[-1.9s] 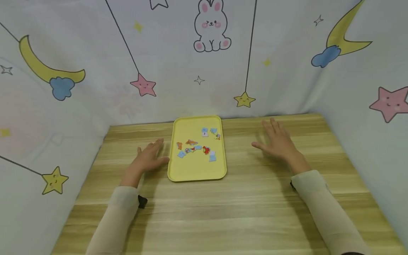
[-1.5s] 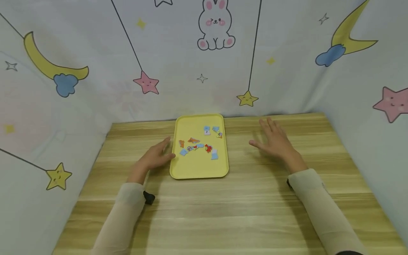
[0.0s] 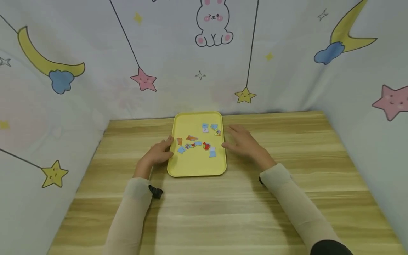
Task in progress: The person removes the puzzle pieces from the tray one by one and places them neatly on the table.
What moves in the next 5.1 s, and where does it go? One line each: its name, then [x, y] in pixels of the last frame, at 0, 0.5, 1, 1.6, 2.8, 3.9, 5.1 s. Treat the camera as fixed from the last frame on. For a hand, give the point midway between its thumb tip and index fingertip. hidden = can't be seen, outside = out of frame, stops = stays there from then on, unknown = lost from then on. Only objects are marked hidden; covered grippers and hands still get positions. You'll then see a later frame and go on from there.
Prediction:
blue and white puzzle piece: [212, 152] [212, 152] [212, 152] [213, 152] [214, 151] [221, 147] [238, 141]
right hand: [221, 136] [211, 142] [207, 147] [207, 152] [208, 152] [216, 146] [232, 140]

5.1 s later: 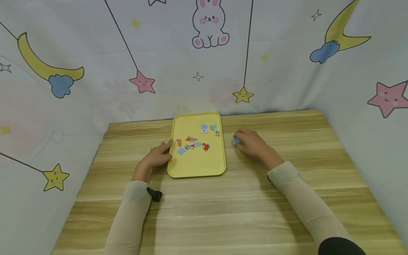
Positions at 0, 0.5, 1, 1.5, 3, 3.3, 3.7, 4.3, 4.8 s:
blue and white puzzle piece: [237, 141] [243, 140] [246, 139] [249, 139] hidden hidden [249, 137] stops
right hand: [231, 140] [239, 140] [242, 139] [244, 139] [238, 138] [231, 139] [224, 139] [212, 142] [205, 144]

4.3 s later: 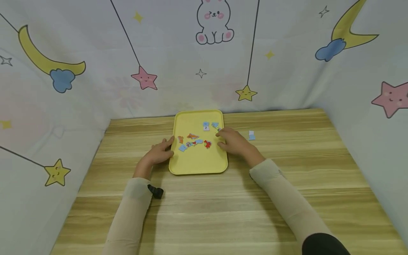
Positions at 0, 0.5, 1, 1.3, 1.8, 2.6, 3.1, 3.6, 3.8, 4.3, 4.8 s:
red puzzle piece: [208, 144] [208, 144] [208, 144] [208, 145] [208, 146] [208, 145] [210, 142] [214, 140] [214, 140] [217, 138] [224, 135]
right hand: [214, 140] [207, 142] [201, 145] [202, 147] [201, 146] [202, 143] [205, 141] [208, 139] [208, 139] [212, 138] [218, 136]

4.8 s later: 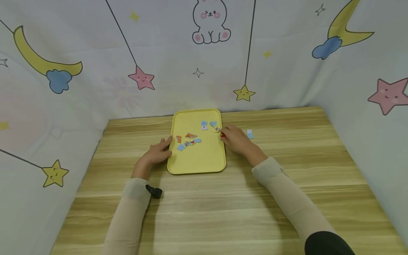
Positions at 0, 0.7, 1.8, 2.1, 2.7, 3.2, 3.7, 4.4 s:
red puzzle piece: [222, 135] [233, 132] [247, 131] [252, 132] [254, 132] [255, 133] [255, 134] hidden
right hand: [216, 135] [227, 133] [240, 132] [245, 131] [248, 132] [249, 133] [250, 135] [245, 129]

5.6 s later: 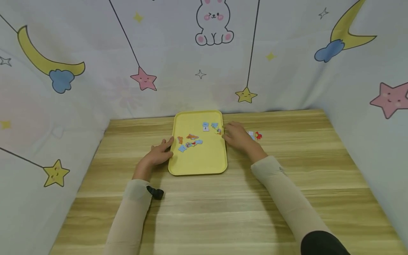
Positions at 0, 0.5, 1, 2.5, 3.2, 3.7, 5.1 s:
long blue multicolored puzzle piece: [217, 128] [217, 128] [216, 128] [215, 130] [217, 129] [222, 128] [238, 124]
right hand: [219, 131] [213, 132] [212, 133] [212, 135] [215, 134] [219, 133] [235, 130]

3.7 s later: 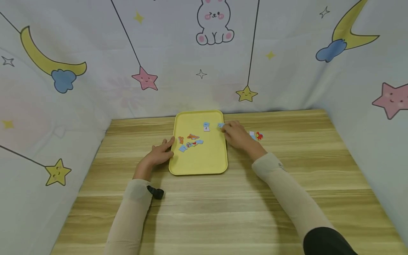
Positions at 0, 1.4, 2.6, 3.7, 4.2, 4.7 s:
long blue multicolored puzzle piece: [222, 127] [239, 124] [254, 126] [267, 130] stops
right hand: [220, 133] [235, 130] [251, 131] [264, 135] stops

